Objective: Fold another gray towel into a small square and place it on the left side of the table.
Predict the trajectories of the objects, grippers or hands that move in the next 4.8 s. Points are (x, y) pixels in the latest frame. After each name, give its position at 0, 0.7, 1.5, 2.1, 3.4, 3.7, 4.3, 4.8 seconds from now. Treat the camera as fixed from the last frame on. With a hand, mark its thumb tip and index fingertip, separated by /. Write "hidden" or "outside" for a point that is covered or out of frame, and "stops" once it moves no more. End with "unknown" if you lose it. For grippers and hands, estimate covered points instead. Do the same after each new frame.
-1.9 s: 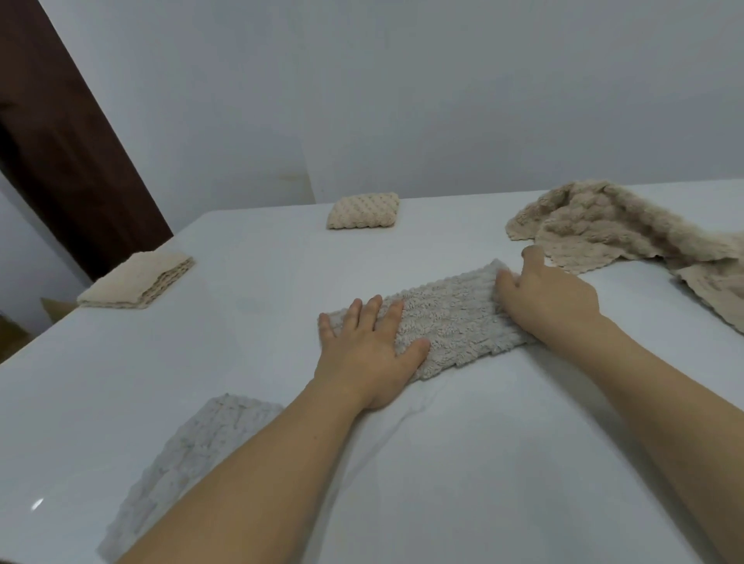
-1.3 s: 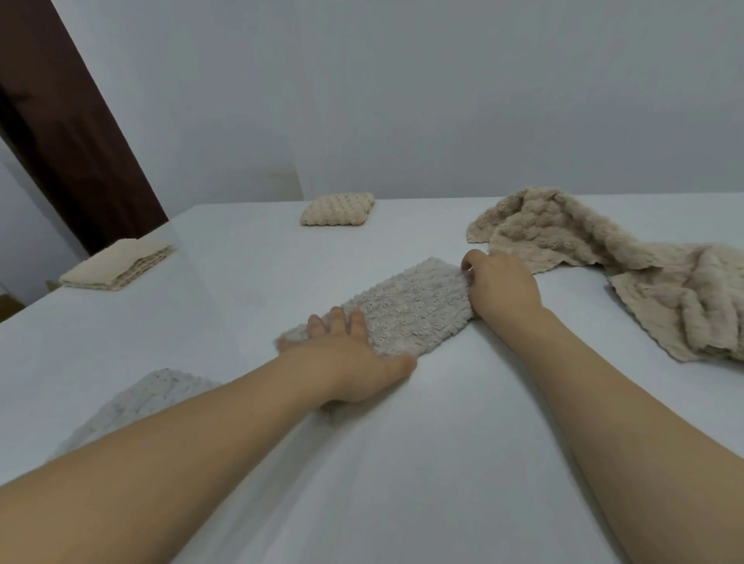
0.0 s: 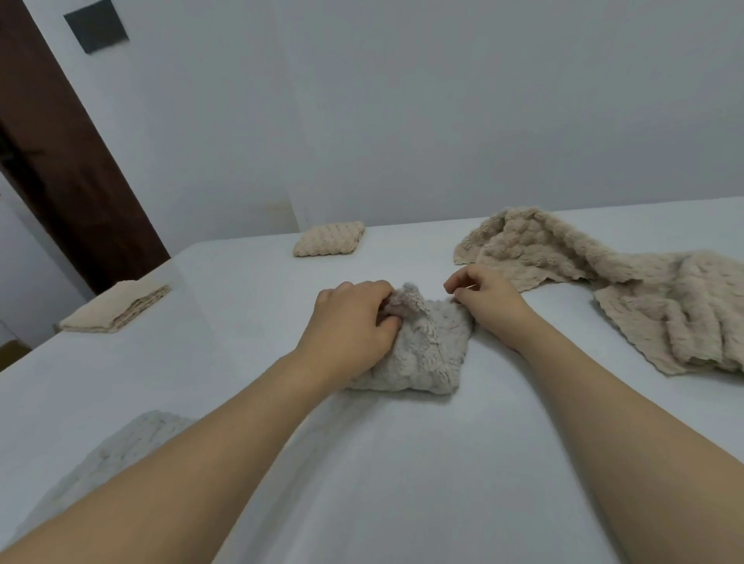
gray textured towel: (416, 347) (414, 343) (417, 339) (417, 330) (407, 331) (420, 334) (422, 343) (439, 349)
left hand: (395, 310)/(389, 313) (372, 308)/(371, 325) (376, 305)/(379, 311) (378, 295)/(380, 295) (369, 288)/(375, 289) (382, 302)/(373, 300) (383, 306)/(373, 301) (403, 321)/(397, 312)
right hand: (462, 294)/(447, 291) (427, 297)/(447, 312) (423, 303)/(436, 314) (433, 292)/(427, 295) (424, 295)/(423, 295) (445, 293)/(432, 292) (416, 296)/(432, 294) (429, 303)/(447, 311)

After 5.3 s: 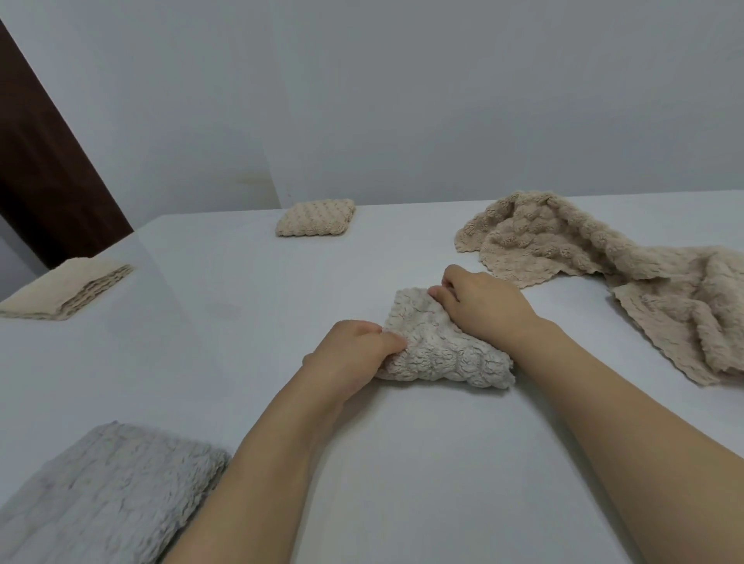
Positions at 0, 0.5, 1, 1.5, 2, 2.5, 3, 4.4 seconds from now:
gray textured towel: (439, 344) (423, 330) (425, 303) (428, 304) (421, 311) (423, 313) (417, 314) (404, 304)
left hand: (412, 340)/(394, 361) (351, 316)/(351, 310) (423, 347)/(411, 324) (400, 352)/(409, 324) (415, 371)/(407, 327) (431, 343)/(415, 333) (374, 283)/(347, 270) (354, 273)/(354, 304)
right hand: (432, 283)/(450, 289) (431, 279)/(448, 297) (441, 271)/(461, 293) (437, 275)/(456, 284) (438, 280)/(455, 287) (437, 278)/(458, 286) (430, 268)/(437, 277) (427, 252)/(415, 267)

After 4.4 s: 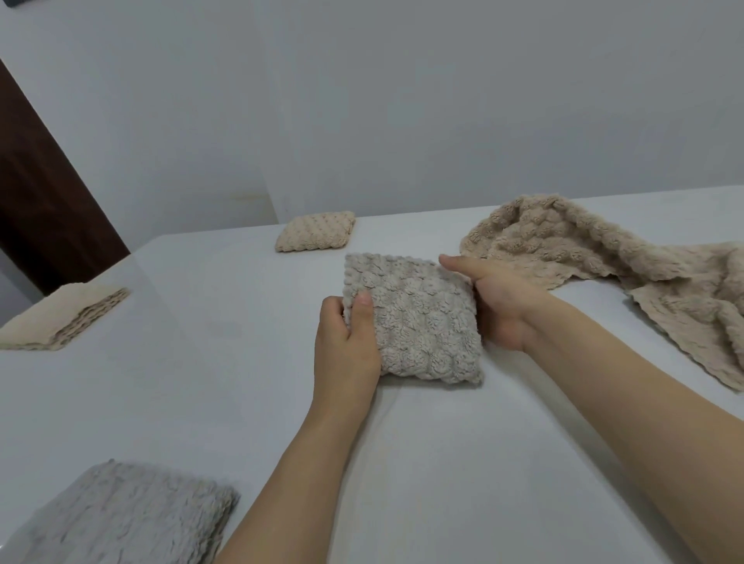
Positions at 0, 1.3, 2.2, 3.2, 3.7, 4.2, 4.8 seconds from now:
gray textured towel: (414, 317) (426, 323) (419, 335) (437, 339) (437, 350) (437, 345) (441, 344)
left hand: (361, 288)/(362, 320) (370, 284)/(365, 281) (362, 303)/(363, 290) (392, 319)/(405, 316) (396, 322)/(400, 323) (390, 312)/(398, 318) (387, 317)/(399, 312)
right hand: (435, 262)/(423, 278) (446, 257)/(440, 264) (438, 275)/(432, 270) (465, 306)/(461, 283) (470, 314)/(462, 295) (468, 312)/(461, 295) (475, 306)/(458, 293)

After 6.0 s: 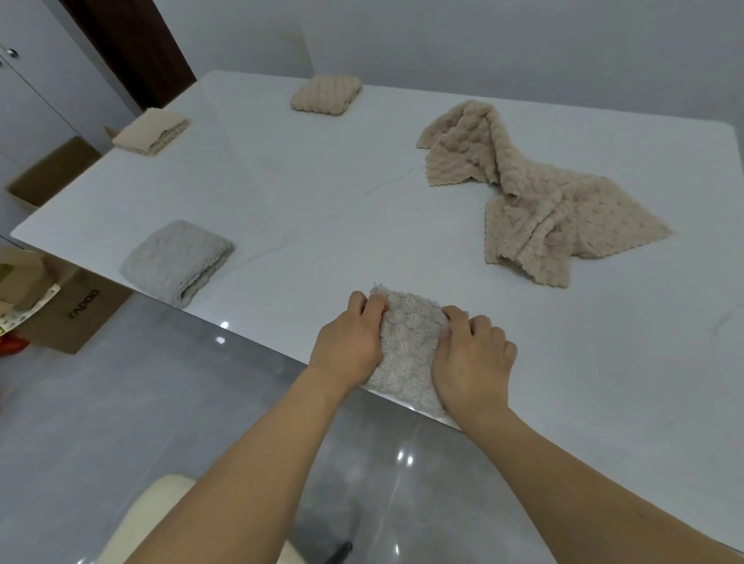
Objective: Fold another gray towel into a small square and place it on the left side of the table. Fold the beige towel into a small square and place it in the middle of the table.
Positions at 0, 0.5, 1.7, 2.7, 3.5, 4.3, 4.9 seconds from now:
beige textured towel: (468, 145) (468, 145) (462, 143) (439, 200) (413, 70) (410, 157) (402, 166)
left hand: (373, 323)/(380, 307) (417, 203)/(410, 185) (433, 169)/(421, 178) (390, 168)/(385, 174) (354, 17)/(362, 20) (369, 192)/(356, 173) (357, 143)/(356, 144)
right hand: (455, 337)/(453, 317) (480, 197)/(482, 178) (492, 147)/(486, 158) (420, 150)/(435, 150) (452, 6)/outside (476, 166)/(475, 163) (455, 124)/(463, 131)

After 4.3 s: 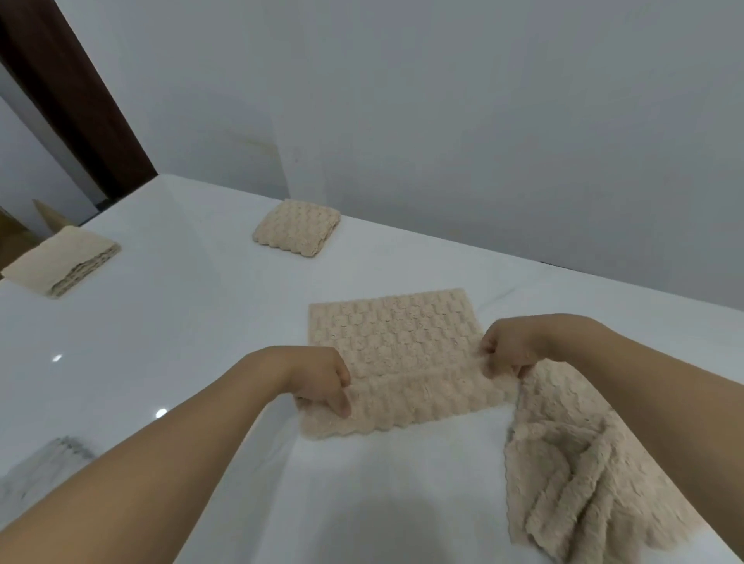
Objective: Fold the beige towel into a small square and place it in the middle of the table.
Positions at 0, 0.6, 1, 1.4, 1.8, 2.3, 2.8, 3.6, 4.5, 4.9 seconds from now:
beige textured towel: (405, 361) (388, 335) stops
left hand: (348, 413)/(332, 391) (333, 306)/(331, 303) (329, 309)/(330, 313) (337, 303)/(340, 306) (332, 292)/(325, 308) (338, 286)/(330, 282) (355, 299)/(357, 300) (410, 337)/(405, 306) (384, 331)/(380, 298) (343, 307)/(328, 316)
right hand: (488, 373)/(488, 372) (452, 291)/(460, 295) (454, 294)/(462, 299) (456, 286)/(455, 287) (469, 284)/(467, 287) (471, 287)/(466, 294) (469, 289)/(464, 296) (469, 287)/(464, 295) (410, 323)/(419, 293) (413, 321)/(426, 291)

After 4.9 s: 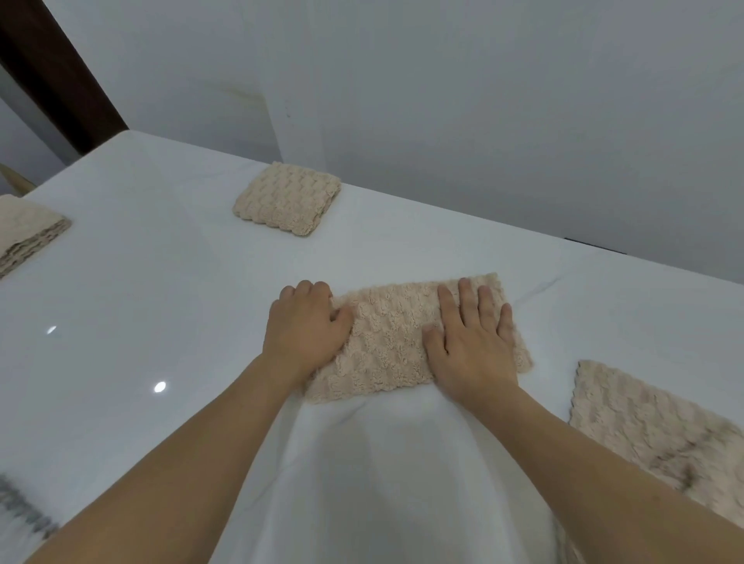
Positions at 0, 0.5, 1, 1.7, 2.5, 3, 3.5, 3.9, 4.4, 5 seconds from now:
beige textured towel: (407, 335) (403, 338) (408, 356) (442, 330) (446, 326) (446, 326) (442, 325) (437, 325) (432, 322) (427, 318)
left hand: (344, 302)/(325, 313) (330, 314)/(341, 298) (306, 388)/(357, 371) (426, 279)/(407, 296) (429, 269)/(415, 279) (432, 269)/(415, 287) (439, 271)/(408, 288) (438, 268)/(406, 285) (404, 299)/(380, 307) (379, 279)/(380, 301)
right hand: (433, 323)/(448, 283) (431, 315)/(439, 276) (460, 337)/(476, 303) (518, 330)/(485, 319) (504, 338)/(500, 341) (501, 332)/(496, 323) (484, 284)/(483, 300) (465, 283)/(474, 290) (467, 283)/(467, 264) (467, 283)/(466, 265)

